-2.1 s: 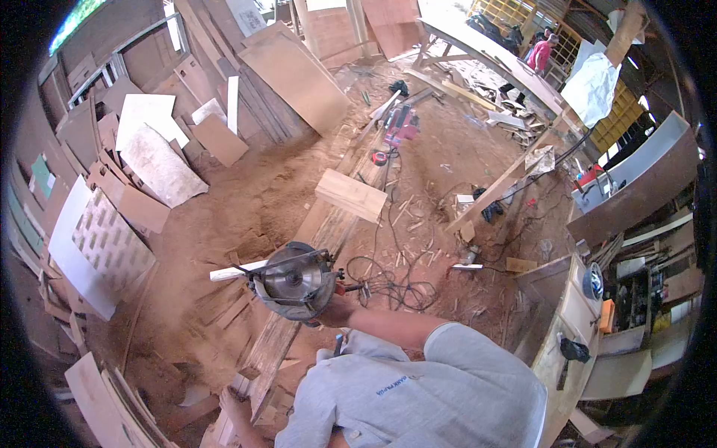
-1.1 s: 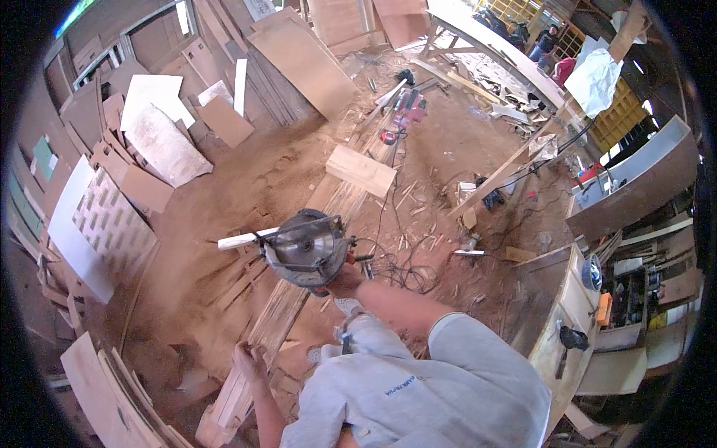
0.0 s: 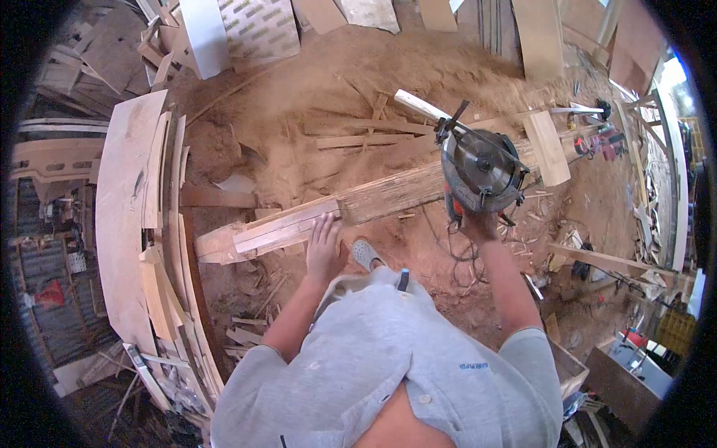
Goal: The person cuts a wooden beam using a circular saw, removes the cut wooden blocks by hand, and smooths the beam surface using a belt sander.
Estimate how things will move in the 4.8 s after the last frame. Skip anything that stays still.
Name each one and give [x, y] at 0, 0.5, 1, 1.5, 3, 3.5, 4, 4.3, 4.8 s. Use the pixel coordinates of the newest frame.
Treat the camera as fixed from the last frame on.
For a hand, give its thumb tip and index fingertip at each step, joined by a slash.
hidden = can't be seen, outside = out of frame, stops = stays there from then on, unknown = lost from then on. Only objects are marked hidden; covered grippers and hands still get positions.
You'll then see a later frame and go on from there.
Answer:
red and gray circular saw: [482, 171] [481, 171] [452, 140] [378, 230] [343, 226] [324, 230] [304, 233] [287, 235] [265, 242]
left hand: [341, 242]/[339, 221] [363, 247]/[362, 242] [391, 251]/[386, 248] [414, 264]/[392, 250] [384, 260]/[356, 252] [365, 264]/[337, 255] [337, 271]/[312, 256] [318, 278]/[294, 261] [293, 288]/[276, 275]
right hand: [461, 211]/[461, 191] [463, 216]/[460, 193] [466, 164]/[459, 146] [408, 254]/[400, 230] [366, 251]/[361, 236] [340, 259]/[336, 243] [313, 266]/[310, 250] [289, 270]/[292, 257] [262, 278]/[267, 265]

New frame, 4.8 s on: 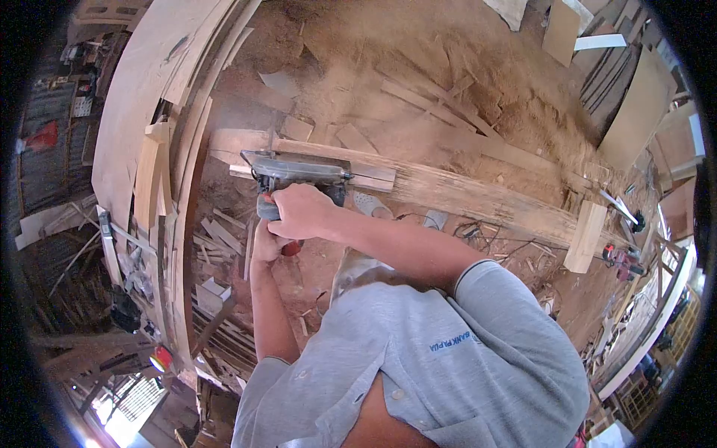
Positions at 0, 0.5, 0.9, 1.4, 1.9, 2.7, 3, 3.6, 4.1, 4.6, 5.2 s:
red and gray circular saw: [291, 178] [271, 175] [251, 171] [247, 179] [441, 171] [538, 204] [521, 218] stops
grooved rectangular wooden block: [367, 177] [367, 177] [367, 177] [367, 177] [367, 177] [367, 177] [361, 183] [346, 192] [291, 201] [344, 183] [353, 182]
left hand: [297, 236]/[284, 212] [273, 228]/[264, 211] [252, 220]/[247, 210] [269, 226]/[237, 200] [409, 242]/[392, 187] [428, 238]/[425, 225] [402, 212]/[397, 192] [375, 216]/[380, 186] [302, 234]/[293, 189] [387, 209]/[396, 179] [516, 278]/[528, 268]
right hand: [276, 226]/[285, 210] [250, 218]/[257, 204] [228, 214]/[234, 201] [254, 234]/[252, 209] [444, 243]/[439, 202] [514, 239]/[519, 220] [497, 251]/[501, 235] [490, 247]/[495, 234] [494, 249]/[500, 232] [492, 249]/[498, 232] [496, 256]/[503, 235]

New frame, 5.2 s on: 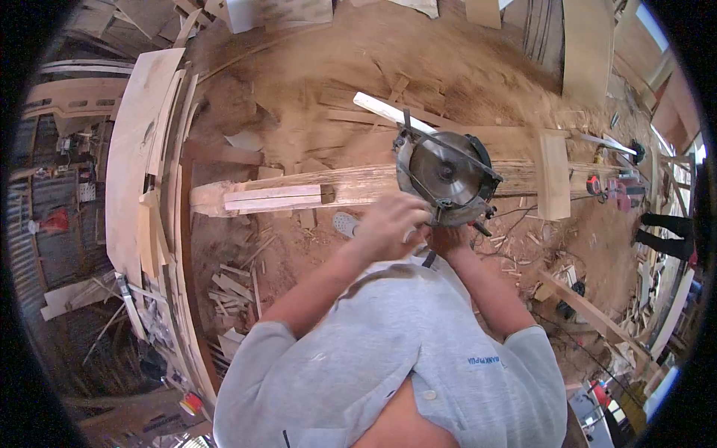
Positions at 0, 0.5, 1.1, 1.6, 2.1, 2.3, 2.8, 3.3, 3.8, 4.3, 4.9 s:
red and gray circular saw: [446, 178] [447, 168] [450, 172] [448, 171] [452, 170] [449, 169] [451, 170] [450, 170] [446, 171] [444, 173] [423, 142]
left hand: [421, 233]/[426, 217] [470, 220]/[475, 183] [470, 221]/[480, 186] [480, 222]/[496, 174] [475, 225]/[492, 172] [477, 224]/[496, 172] [477, 223]/[494, 180] [481, 217]/[493, 179] [480, 219]/[494, 180] [474, 223]/[488, 188] [351, 219]/[345, 212]
right hand: [426, 226]/[425, 202] [478, 229]/[486, 222] [486, 218]/[487, 212] [485, 213]/[482, 215] [470, 226]/[505, 172] [469, 225]/[504, 173] [470, 224]/[500, 184] [493, 211]/[497, 206] [492, 203]/[481, 213] [434, 237]/[433, 218] [439, 174]/[437, 158]

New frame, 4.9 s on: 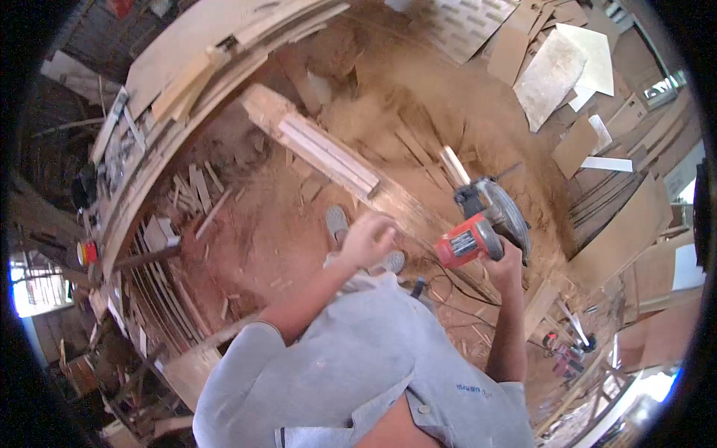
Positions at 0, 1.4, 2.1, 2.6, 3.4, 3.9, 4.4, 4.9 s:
red and gray circular saw: [488, 222] [374, 212] [357, 192] [350, 178] [333, 153] [319, 147] [307, 140] [294, 129]
left hand: [391, 230]/[391, 221] [339, 202]/[348, 210] [349, 244]/[337, 222] [334, 226]/[328, 203] [305, 196]/[299, 178] [291, 189]/[286, 173] [283, 181]/[277, 165] [269, 170]/[265, 159]
right hand: [481, 252]/[487, 240] [377, 242]/[383, 237] [352, 224]/[358, 215] [336, 208]/[343, 196] [307, 175]/[317, 176] [296, 167]/[298, 157] [282, 155]/[291, 156] [269, 142]/[276, 141]

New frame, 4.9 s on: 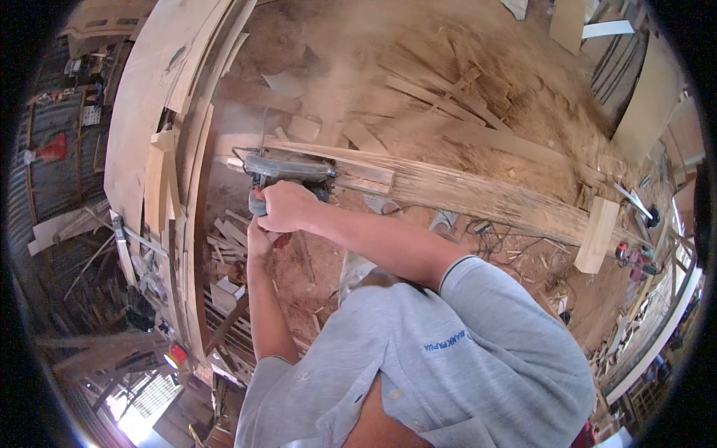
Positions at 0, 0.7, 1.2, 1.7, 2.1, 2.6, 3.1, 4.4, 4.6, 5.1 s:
red and gray circular saw: [283, 176] [264, 170] [246, 168] [242, 177] [393, 168] [567, 198] [562, 224] [545, 230] [549, 230] [510, 226]
grooved rectangular wooden block: [356, 176] [356, 176] [356, 176] [356, 176] [356, 176] [331, 175] [401, 222] [327, 175] [327, 177] [320, 176]
left hand: [286, 226]/[275, 214] [269, 218]/[258, 206] [250, 213]/[240, 203] [257, 221]/[234, 205] [339, 231]/[322, 192] [377, 190]/[387, 169] [387, 250]/[383, 204] [310, 177]/[318, 158] [313, 182]/[317, 152] [402, 237]/[395, 225]
right hand: [267, 220]/[273, 208] [248, 213]/[258, 203] [227, 208]/[235, 197] [251, 226]/[247, 202] [413, 224]/[409, 200] [536, 232]/[547, 212] [528, 242]/[537, 223] [501, 248]/[516, 219] [505, 247]/[517, 218] [517, 273]/[518, 245]

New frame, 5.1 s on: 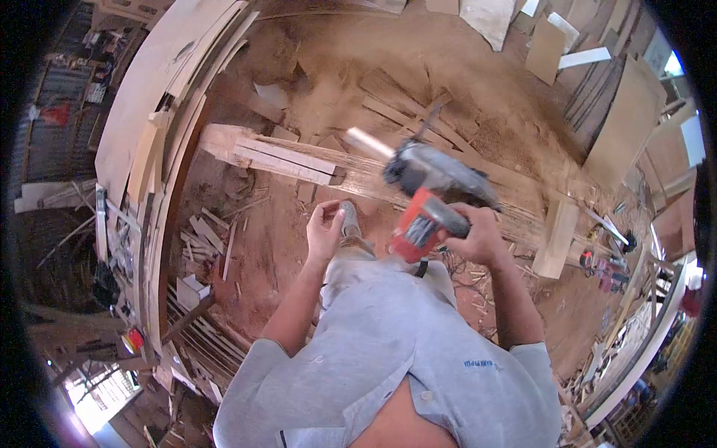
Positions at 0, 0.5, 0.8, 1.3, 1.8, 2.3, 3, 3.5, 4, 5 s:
red and gray circular saw: [435, 193] [361, 207] [353, 198] [346, 193] [321, 185] [299, 176] [263, 164] [247, 158] [237, 154] [226, 152]
left hand: [341, 211]/[337, 202] [369, 254]/[345, 223] [367, 251]/[339, 218] [356, 248]/[331, 212] [334, 236]/[310, 203] [309, 226]/[287, 190] [270, 211]/[254, 177] [252, 204]/[239, 174] [241, 197]/[230, 172] [230, 194]/[220, 170]
right hand: [443, 238]/[445, 214] [365, 248]/[367, 225] [359, 244]/[358, 223] [346, 239]/[345, 222] [318, 228]/[321, 213] [288, 217]/[292, 204] [246, 198]/[255, 190] [227, 189]/[234, 183] [216, 185]/[225, 179] [204, 180]/[215, 174]

